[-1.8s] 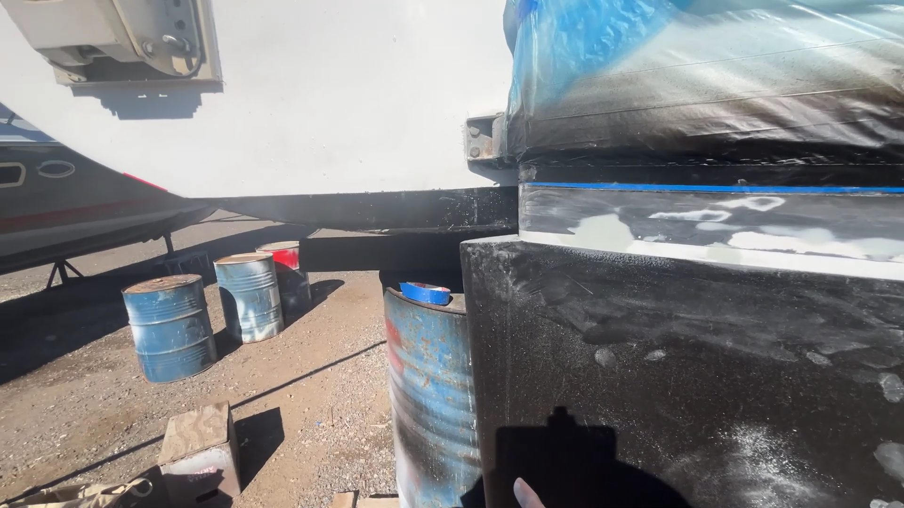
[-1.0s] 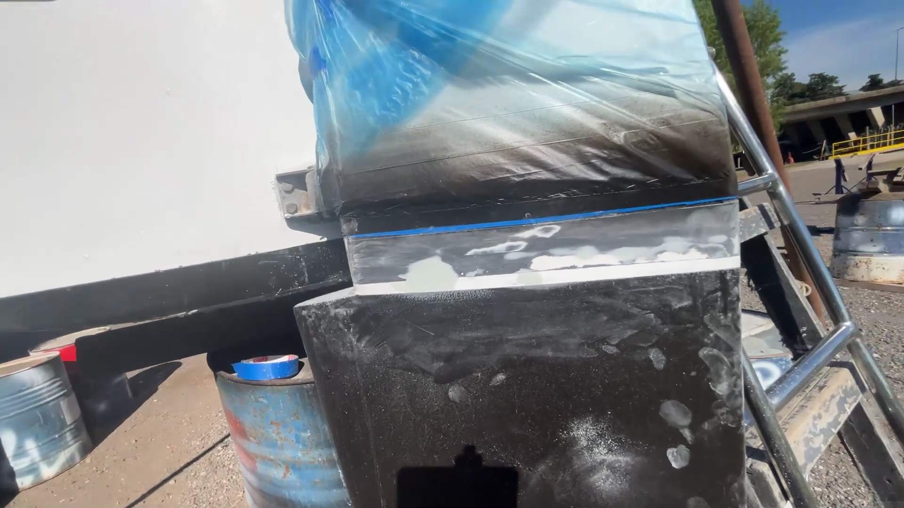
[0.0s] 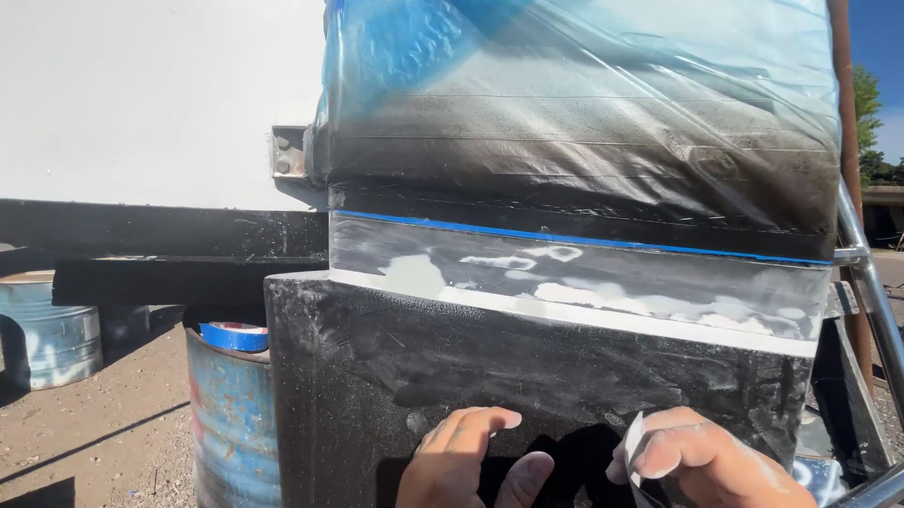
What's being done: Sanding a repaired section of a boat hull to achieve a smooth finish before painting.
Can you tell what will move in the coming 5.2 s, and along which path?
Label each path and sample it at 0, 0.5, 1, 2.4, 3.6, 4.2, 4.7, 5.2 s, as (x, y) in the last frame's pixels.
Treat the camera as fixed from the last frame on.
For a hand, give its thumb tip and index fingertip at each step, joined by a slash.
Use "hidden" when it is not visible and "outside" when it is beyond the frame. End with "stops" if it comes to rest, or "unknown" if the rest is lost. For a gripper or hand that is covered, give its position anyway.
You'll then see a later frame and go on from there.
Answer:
folded gray sandpaper: (633, 454) (543, 352) (411, 273) (410, 278) (404, 271) (383, 279) (405, 270) (380, 272)
left hand: (501, 416)/(485, 388) (340, 247)/(319, 230) (350, 239)/(304, 271) (332, 233)/(306, 254) (318, 228)/(311, 255) (315, 229)/(313, 251) (310, 231)/(309, 247) (309, 230)/(305, 254)
right hand: (637, 501)/(638, 482) (529, 387)/(528, 318) (435, 313)/(406, 284) (405, 333)/(377, 280) (396, 342)/(352, 302) (383, 340)/(341, 306) (396, 336)/(358, 303) (373, 335)/(338, 302)

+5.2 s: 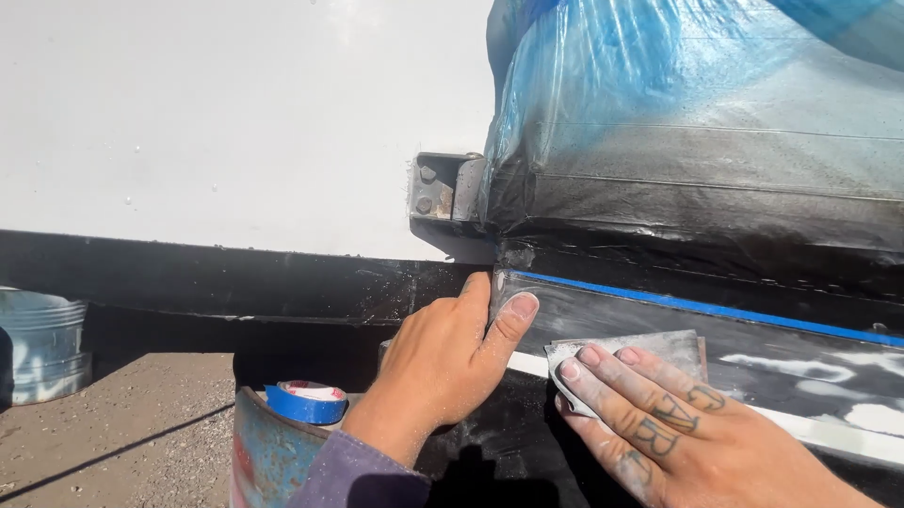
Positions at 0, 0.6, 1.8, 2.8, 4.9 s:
folded gray sandpaper: (627, 367) (715, 388) hidden (778, 417) (605, 393)
left hand: (521, 303)/(479, 326) (514, 306)/(478, 324) (679, 404)/(490, 251) (589, 367)/(483, 251) (585, 447)/(597, 452)
right hand: (623, 459)/(569, 408) (697, 487)/(640, 433) unknown

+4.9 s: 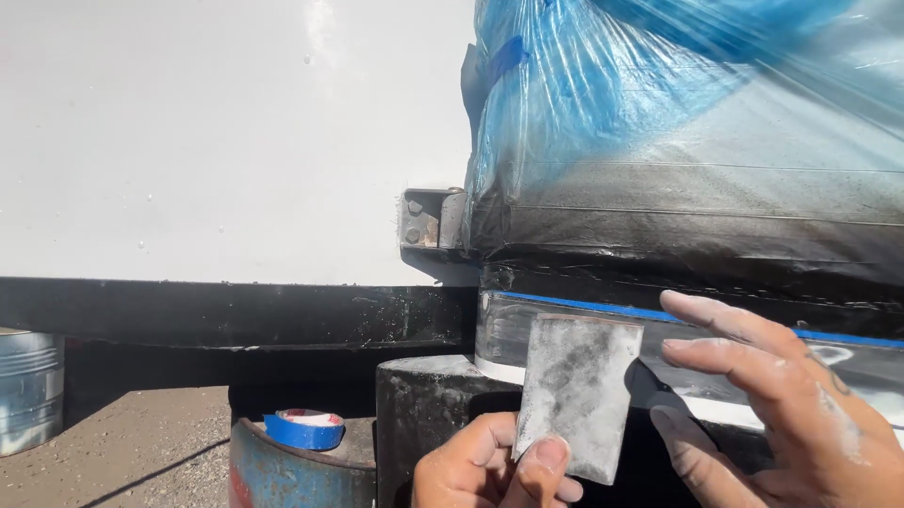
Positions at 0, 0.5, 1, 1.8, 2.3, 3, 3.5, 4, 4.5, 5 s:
folded gray sandpaper: (578, 398) (602, 455) (602, 434) (601, 410) (599, 401) (598, 411) (580, 397) (590, 410) (587, 409) (576, 412)
right hand: (660, 445)/(644, 354) (578, 487)/(584, 483) outside/(587, 453) (595, 423)/(594, 416) (572, 414)/(593, 404) (573, 418)/(605, 404) (558, 422)/(591, 403) (572, 428)/(594, 403) (567, 424)/(595, 405) (566, 421)/(586, 400)

